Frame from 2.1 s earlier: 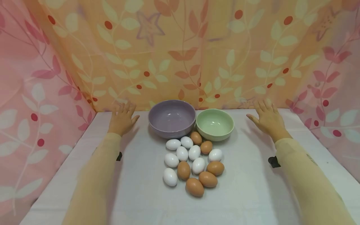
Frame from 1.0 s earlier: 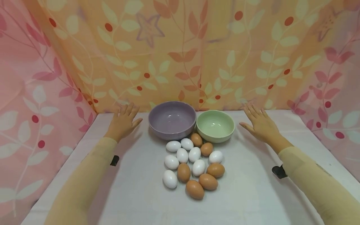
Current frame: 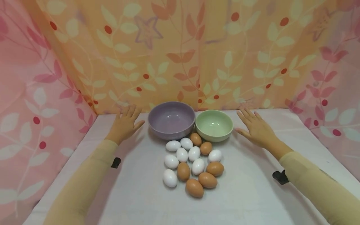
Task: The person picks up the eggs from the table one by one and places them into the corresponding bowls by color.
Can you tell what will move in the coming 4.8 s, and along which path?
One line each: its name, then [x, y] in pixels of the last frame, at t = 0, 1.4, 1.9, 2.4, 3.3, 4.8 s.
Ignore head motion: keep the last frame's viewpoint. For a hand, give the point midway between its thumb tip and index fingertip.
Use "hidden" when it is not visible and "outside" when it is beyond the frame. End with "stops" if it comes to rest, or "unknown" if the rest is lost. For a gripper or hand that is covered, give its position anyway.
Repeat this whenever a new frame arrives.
left hand: [140, 115] [147, 119] [146, 116] [144, 117] [145, 119] [148, 121]
right hand: [237, 121] [227, 139] [224, 144] [224, 149] [225, 156] [220, 167]

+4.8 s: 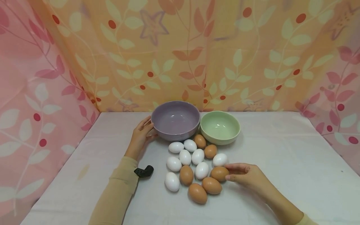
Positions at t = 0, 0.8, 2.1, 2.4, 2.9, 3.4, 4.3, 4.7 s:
brown egg: [220, 174] [219, 174] [220, 178] [220, 177] [222, 171] [221, 154] [222, 133] [219, 128]
right hand: [225, 173] [224, 174] [221, 177] [222, 177] [225, 169] [224, 151] [226, 132] [222, 125]

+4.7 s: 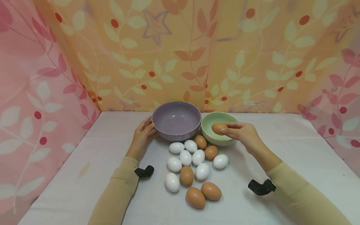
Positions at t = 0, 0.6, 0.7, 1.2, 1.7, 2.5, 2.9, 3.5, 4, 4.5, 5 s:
brown egg: [220, 129] [216, 124] [215, 123] [212, 125] [212, 128] stops
right hand: [223, 126] [218, 121] [217, 120] [213, 124] [212, 126] [213, 128] [213, 128] [223, 130] [229, 143] [230, 150] [226, 156]

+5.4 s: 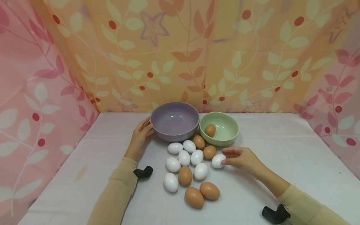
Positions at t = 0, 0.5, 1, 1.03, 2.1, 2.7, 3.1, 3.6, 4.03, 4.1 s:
white egg: [219, 161] [219, 161] [219, 162] [219, 162] [204, 140] [188, 124] [181, 121] [175, 122] [172, 124] [172, 124]
right hand: [221, 157] [218, 159] [218, 161] [218, 161] [204, 139] [187, 122] [180, 120] [174, 122] [171, 124] [171, 125]

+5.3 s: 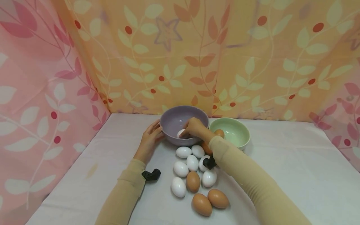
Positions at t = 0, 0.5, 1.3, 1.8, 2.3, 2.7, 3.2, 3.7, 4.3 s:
brown egg: [218, 199] [218, 199] [218, 199] [218, 199] [218, 199] [218, 199] [218, 199] [217, 199] [222, 181]
right hand: [181, 135] [180, 125] [205, 154] [210, 170] [217, 183] [219, 191] [218, 198] [217, 199] [222, 181]

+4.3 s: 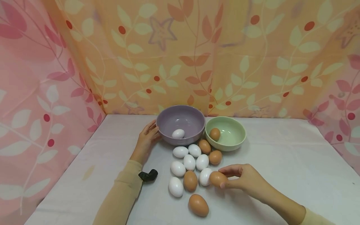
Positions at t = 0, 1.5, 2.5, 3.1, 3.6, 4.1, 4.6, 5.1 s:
brown egg: [219, 179] [233, 135] [228, 126] [223, 126] [222, 128] [221, 131] stops
right hand: [219, 179] [234, 133] [228, 124] [224, 125] [222, 127] [219, 128] [214, 148] [207, 168]

